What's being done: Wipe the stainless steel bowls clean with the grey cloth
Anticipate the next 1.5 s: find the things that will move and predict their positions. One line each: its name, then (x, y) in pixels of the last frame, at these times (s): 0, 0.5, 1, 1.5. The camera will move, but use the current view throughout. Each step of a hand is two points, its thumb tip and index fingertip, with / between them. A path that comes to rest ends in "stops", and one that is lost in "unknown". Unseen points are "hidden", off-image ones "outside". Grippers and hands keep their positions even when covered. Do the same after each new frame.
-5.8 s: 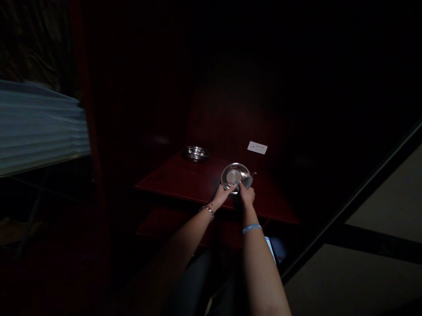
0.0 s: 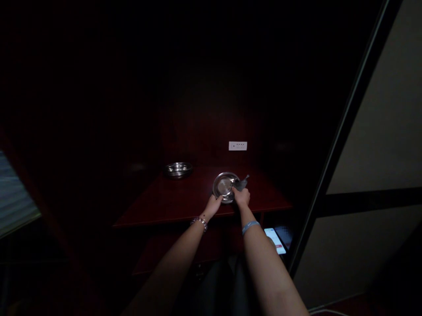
stainless steel bowl: (226, 187) (228, 188) (219, 186) (216, 183)
grey cloth: (240, 185) (242, 185) (233, 183) (227, 187)
left hand: (224, 196)/(225, 191) (228, 197)/(229, 194) (221, 192)/(219, 194) (214, 187)/(215, 188)
right hand: (233, 189)/(237, 192) (236, 187)/(239, 191) (226, 185)/(230, 187) (219, 189)/(220, 189)

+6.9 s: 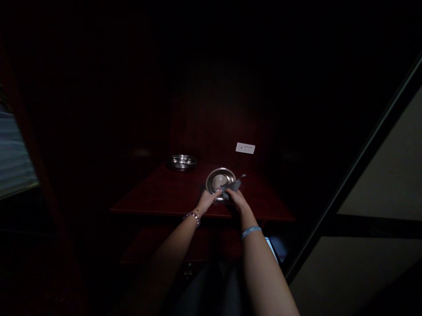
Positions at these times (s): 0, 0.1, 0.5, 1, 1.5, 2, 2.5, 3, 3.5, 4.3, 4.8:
left hand: (224, 191)/(221, 188) (224, 191)/(221, 188) (224, 190)/(221, 187) (224, 191)/(221, 189) (223, 191)/(221, 188) (224, 191)/(221, 188) (224, 190)/(221, 188) (220, 190)/(220, 190) (220, 192)/(221, 189) (230, 196)/(230, 197) (225, 192)/(225, 200)

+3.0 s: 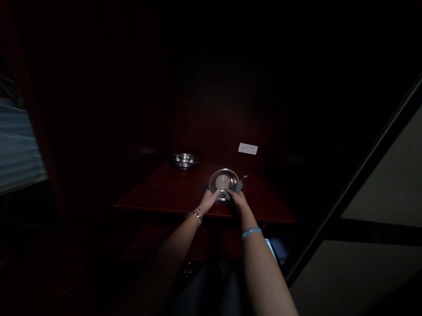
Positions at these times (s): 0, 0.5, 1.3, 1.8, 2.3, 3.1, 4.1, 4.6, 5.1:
left hand: (222, 190)/(222, 190) (222, 191)/(222, 189) (232, 196)/(232, 197) (227, 192)/(226, 200) (225, 191)/(225, 199) stops

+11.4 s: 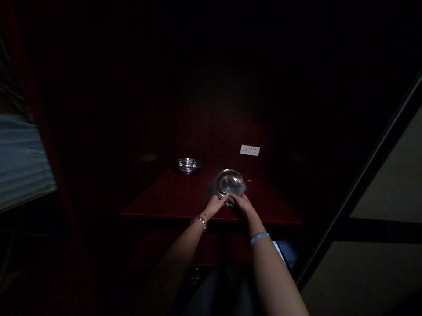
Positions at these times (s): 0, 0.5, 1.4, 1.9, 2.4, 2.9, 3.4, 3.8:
grey cloth: (239, 190) (238, 191) (240, 191) (240, 192) (241, 192) (242, 192) (246, 191) (247, 190)
right hand: (228, 194)/(230, 194) (229, 191)/(229, 192) (231, 192)/(230, 191) (230, 193)/(229, 192) (230, 195)/(232, 194) (232, 195)/(235, 194) (237, 193)/(241, 192) (240, 191)/(243, 191)

